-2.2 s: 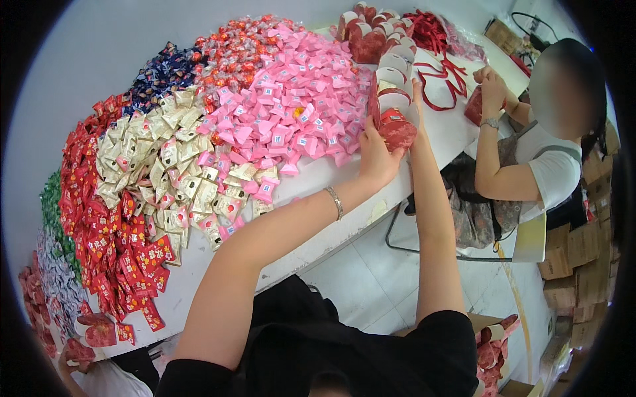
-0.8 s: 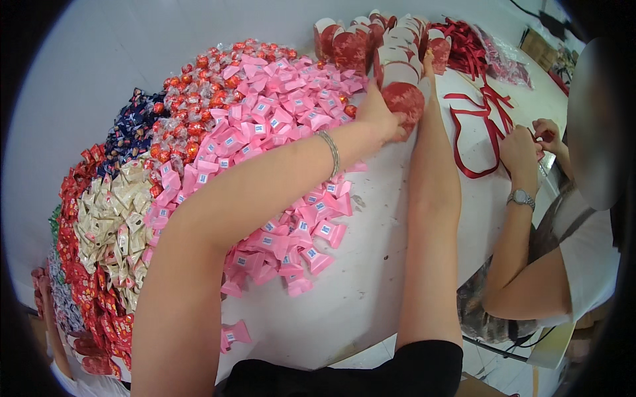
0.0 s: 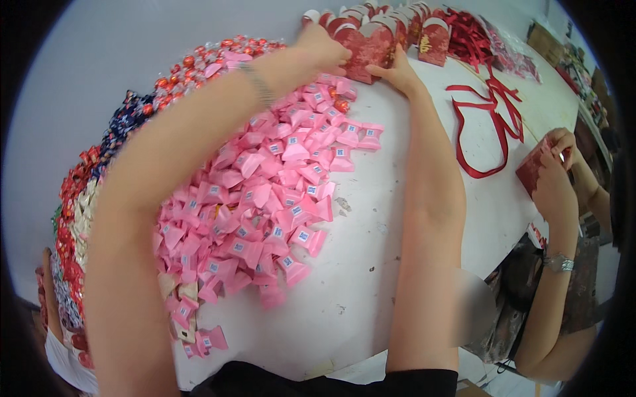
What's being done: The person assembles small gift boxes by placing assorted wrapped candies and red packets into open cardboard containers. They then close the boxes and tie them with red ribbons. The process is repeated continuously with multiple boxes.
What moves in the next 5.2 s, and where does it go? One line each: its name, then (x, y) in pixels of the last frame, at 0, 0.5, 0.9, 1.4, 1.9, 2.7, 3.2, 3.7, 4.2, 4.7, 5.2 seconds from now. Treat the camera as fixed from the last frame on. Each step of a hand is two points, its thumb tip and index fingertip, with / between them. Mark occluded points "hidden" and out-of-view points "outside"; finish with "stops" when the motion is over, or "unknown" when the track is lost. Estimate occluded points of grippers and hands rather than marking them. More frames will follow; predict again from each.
red cardboard gift box: (91, 351) (91, 351) (91, 351) (74, 332) (128, 346) (130, 358) stops
red cardboard gift box: (83, 334) (83, 334) (83, 334) (57, 325) (152, 365) (144, 359) stops
handful of assorted wrapped candies: hidden hidden hidden hidden hidden hidden hidden (103, 120) (117, 144) (129, 121) (91, 147)
right hand: (368, 69)/(395, 42) (413, 70)/(409, 53) (417, 81)/(425, 80) (226, 272)/(219, 214) (164, 386)/(152, 344) (96, 155)/(96, 150) (112, 160)/(116, 149) (96, 125)/(98, 125) (106, 153)/(110, 151) (116, 110)/(116, 118) (78, 143)/(80, 140)

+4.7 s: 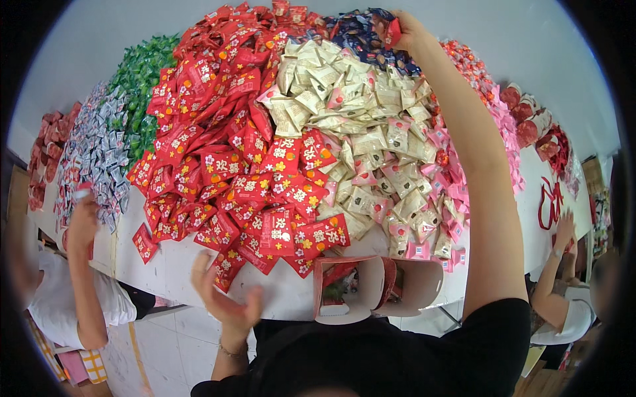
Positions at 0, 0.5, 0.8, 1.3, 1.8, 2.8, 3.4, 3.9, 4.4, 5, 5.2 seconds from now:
red cardboard gift box: (349, 290) (362, 292) (336, 295) (341, 295) (339, 297) (327, 297) (328, 290) (335, 287) (351, 275) (355, 273) (347, 273)
handful of assorted wrapped candies: (393, 32) (358, 14) (328, 9) (328, 19) (328, 31) (427, 62) (479, 77) (363, 297) (356, 281) stops
pink wrapped candy: hidden hidden hidden hidden hidden hidden hidden hidden hidden (432, 224) (334, 281)
left hand: (262, 284)/(214, 265) (356, 322)/(346, 290) (327, 305)/(328, 283) (329, 309)/(325, 272) (324, 303)/(324, 275) (316, 299)/(314, 272) (330, 307)/(313, 278) (351, 302)/(335, 265) (354, 309)/(325, 265) (355, 305)/(324, 273) (353, 303)/(317, 273)
right hand: (387, 10)/(377, 14) outside (318, 2)/(321, 1) (308, 32)/(313, 31) (334, 46)/(336, 40) (431, 75)/(422, 63) (476, 63)/(469, 46) (374, 297)/(349, 292) (455, 151)/(467, 150) (422, 239)/(411, 205) (413, 304)/(396, 239)

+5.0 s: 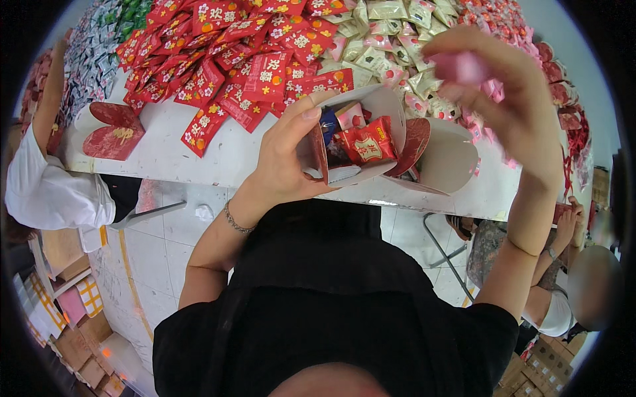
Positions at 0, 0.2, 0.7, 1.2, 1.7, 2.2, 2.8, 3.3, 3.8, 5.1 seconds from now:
red cardboard gift box: (356, 137) (345, 135) (306, 124) (314, 142) (312, 125) (312, 131) (308, 124) (309, 126) (305, 119) (336, 99)
red cardboard gift box: (435, 155) (435, 155) (378, 134) (387, 151) (384, 132) (384, 137) (382, 141) (383, 136) (382, 133) (415, 145)
handful of assorted wrapped candies: (360, 136) (359, 139) hidden hidden hidden hidden (313, 136) (314, 136) hidden (344, 104)
pink wrapped candy: (459, 67) (329, 133) (283, 122) hidden hidden hidden (293, 126) (295, 124) (291, 121) hidden
handful of assorted wrapped candies: hidden hidden hidden hidden outside outside outside outside outside (411, 147)
left hand: (352, 181)/(317, 107) (349, 176)/(308, 107) (346, 209)/(364, 161) (328, 196)/(342, 187) (328, 175)/(348, 163) (324, 176)/(345, 167) (320, 178)/(333, 180) (319, 177)/(333, 176) (321, 176)/(333, 176) (363, 182)/(364, 169)
right hand: (447, 83)/(433, 41) (435, 166)/(417, 58) (400, 178)/(381, 71) outside outside outside outside outside outside (487, 116)/(494, 120)

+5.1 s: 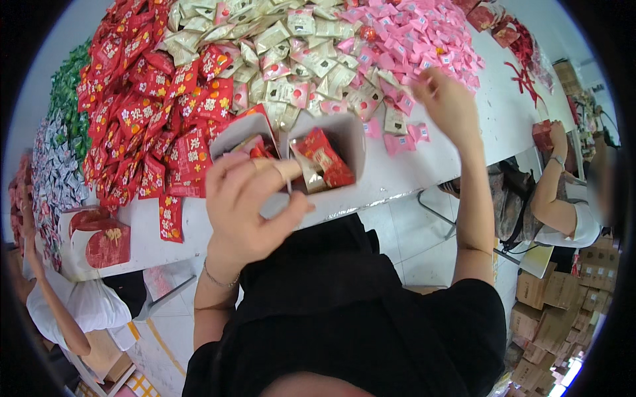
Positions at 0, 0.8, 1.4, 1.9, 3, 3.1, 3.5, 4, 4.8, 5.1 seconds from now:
red cardboard gift box: (246, 149) (256, 158) (250, 147) (276, 195) (290, 199) (286, 207) (253, 206) (258, 222) (251, 226) (262, 220)
red cardboard gift box: (327, 156) (332, 156) (328, 162) (355, 180) (361, 166) (351, 171) (346, 165) (358, 169) stops
handful of assorted wrapped candies: (255, 150) (268, 156) (262, 148) (288, 198) (304, 194) (301, 203) (266, 198) (263, 208) (245, 209) (262, 216)
pink wrapped candy: hidden (245, 166) (240, 156) (261, 201) (280, 214) (278, 218) (250, 221) hidden hidden hidden
handful of assorted wrapped candies: (320, 161) (325, 151) (320, 153) (340, 171) (370, 160) (365, 166) (345, 195) (363, 166) stops
pink wrapped candy: hidden hidden (320, 181) (346, 199) (346, 173) (342, 177) (331, 179) hidden hidden hidden
left hand: (304, 207)/(294, 197) (299, 207)/(303, 212) (306, 206)/(285, 194) (299, 236)/(227, 145) (321, 250)/(236, 182) (318, 259)/(223, 193) (291, 236)/(203, 195) (248, 209)/(235, 158) (261, 244)/(220, 193) (292, 260)/(251, 234)
right hand: (410, 83)/(421, 83) outside (358, 198)/(344, 108) (352, 219)/(373, 122) (345, 230)/(342, 219) (345, 239)/(345, 231) (332, 222)/(325, 207) (276, 260)/(271, 236) (285, 240)/(305, 186) (297, 234)/(297, 193)

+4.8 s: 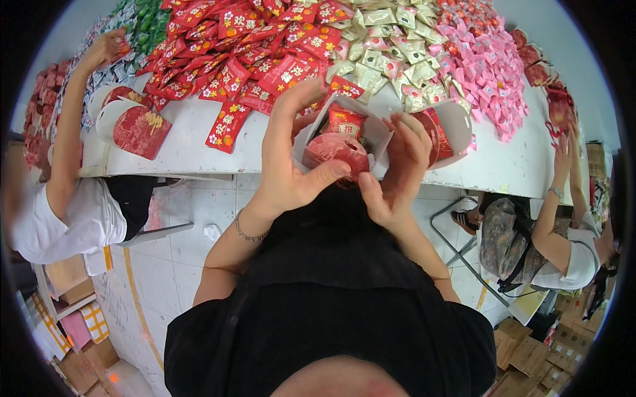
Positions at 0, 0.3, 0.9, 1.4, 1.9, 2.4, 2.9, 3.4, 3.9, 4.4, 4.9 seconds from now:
red cardboard gift box: (341, 141) (350, 142) (346, 151) (339, 158) (341, 161) (330, 153) (320, 159) (329, 157) (330, 155) (315, 142) (331, 179)
handful of assorted wrapped candies: (343, 123) (352, 138) hidden hidden hidden hidden hidden hidden hidden hidden hidden
left hand: (353, 155)/(331, 97) (364, 189)/(337, 149) (347, 186)/(327, 167) (345, 166)/(346, 126) (340, 164)/(347, 139) (314, 156)/(323, 140) (304, 169)/(313, 147) (326, 163)/(335, 136) (328, 150)/(340, 135) (293, 123)/(308, 102) (254, 137)/(251, 100)
right hand: (359, 172)/(400, 125) (374, 168)/(389, 130) (362, 128)/(362, 112) (365, 148)/(352, 124) (359, 149)/(349, 123) (313, 201)/(333, 158) (313, 191)/(323, 171) (310, 194)/(329, 167) (301, 185)/(322, 164) (300, 181)/(315, 154) (396, 242)/(412, 209)

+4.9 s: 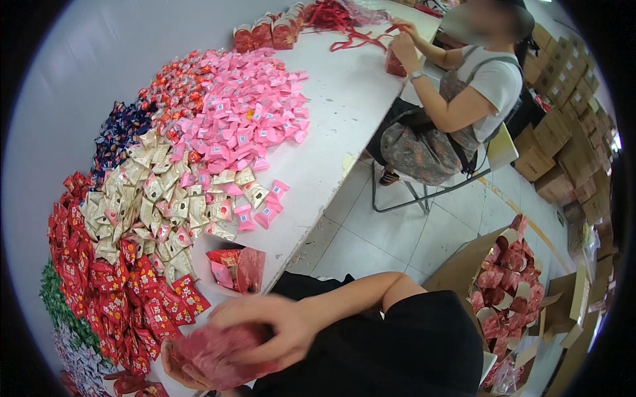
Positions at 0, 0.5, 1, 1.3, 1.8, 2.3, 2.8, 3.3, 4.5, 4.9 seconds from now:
red cardboard gift box: (225, 352) (341, 99) (314, 62) (312, 59) (312, 59) (312, 59) (312, 59) (312, 59) hidden hidden
red cardboard gift box: (232, 266) (232, 266) (232, 266) (232, 266) (232, 266) (225, 262) (255, 254) (337, 79) hidden hidden
handful of assorted wrapped candies: (225, 258) (225, 258) (225, 258) (225, 258) (225, 258) (227, 258) (255, 246) hidden hidden hidden
pink wrapped candy: (222, 274) (222, 274) (222, 274) (222, 274) (222, 274) (216, 264) (243, 255) hidden hidden hidden
left hand: (183, 364)/(163, 346) (227, 326)/(204, 318) (232, 321)/(209, 316) (237, 325)/(211, 318) (252, 324)/(202, 312) (236, 287)/(180, 250) (243, 302)/(207, 275) (227, 326)/(203, 319) (215, 345)/(200, 351) outside
right hand: (268, 365)/(242, 351) (339, 106)/(348, 86) (309, 69)/(322, 48) (316, 69)/(344, 53) (323, 164)/(317, 136) (239, 258)/(228, 205) (269, 278)/(281, 194) (328, 89)/(357, 62) (342, 68)/(338, 60) (297, 129)/(292, 100)

